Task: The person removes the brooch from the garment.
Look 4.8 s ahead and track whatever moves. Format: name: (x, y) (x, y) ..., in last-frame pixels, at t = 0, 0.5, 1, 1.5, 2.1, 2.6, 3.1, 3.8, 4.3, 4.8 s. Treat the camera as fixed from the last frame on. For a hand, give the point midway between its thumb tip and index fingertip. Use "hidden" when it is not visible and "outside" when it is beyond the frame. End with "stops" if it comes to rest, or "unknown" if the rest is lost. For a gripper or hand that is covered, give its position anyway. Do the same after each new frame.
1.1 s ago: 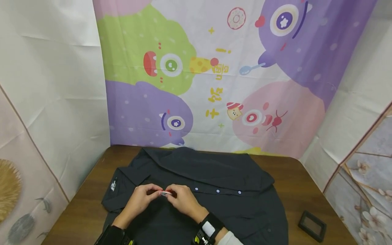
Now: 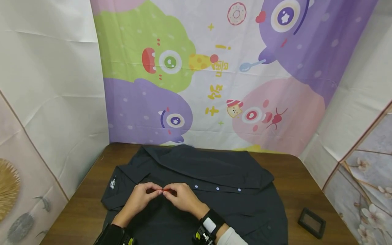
round red and orange brooch: (167, 191) (168, 190) (170, 192) (170, 193) (170, 193) (170, 193) (171, 192) (173, 190) (175, 187) (177, 187)
right hand: (163, 188) (164, 186) (163, 190) (164, 191) (164, 191) (165, 191) (166, 190) (169, 188) (171, 185) (172, 185)

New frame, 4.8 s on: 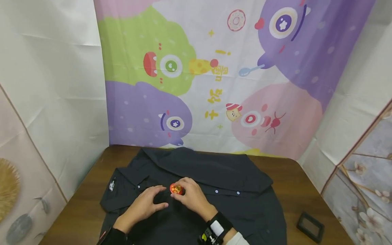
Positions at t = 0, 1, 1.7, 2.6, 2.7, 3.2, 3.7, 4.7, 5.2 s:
round red and orange brooch: (176, 189) (179, 191) (184, 191) (188, 190) (188, 190) (191, 190) (193, 190) (201, 188) (207, 187)
left hand: (167, 193) (164, 201) (162, 205) (162, 205) (162, 205) (161, 205) (161, 205) (165, 199) (166, 198)
right hand: (172, 187) (174, 189) (178, 189) (182, 189) (182, 188) (185, 189) (187, 188) (195, 186) (200, 185)

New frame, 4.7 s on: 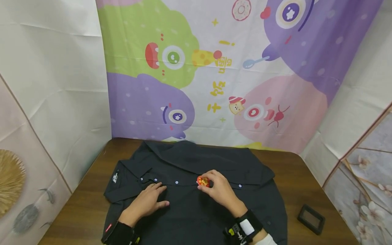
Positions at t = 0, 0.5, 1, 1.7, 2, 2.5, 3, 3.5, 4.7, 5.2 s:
round red and orange brooch: (203, 182) (209, 181) (214, 181) (220, 181) (224, 181) (229, 181) (236, 184) (241, 185) (260, 189) (272, 192)
right hand: (197, 180) (202, 179) (207, 179) (213, 179) (216, 178) (222, 179) (228, 182) (234, 183) (252, 185) (263, 188)

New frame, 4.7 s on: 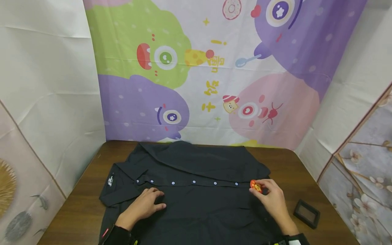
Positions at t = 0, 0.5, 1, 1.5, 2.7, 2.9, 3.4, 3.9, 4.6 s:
round red and orange brooch: (256, 186) (267, 189) (280, 191) (288, 196) (305, 207) (308, 208) (308, 211) (306, 212) (304, 212)
right hand: (248, 183) (259, 185) (270, 186) (278, 191) (295, 200) (297, 202) (297, 205) (295, 205) (298, 206)

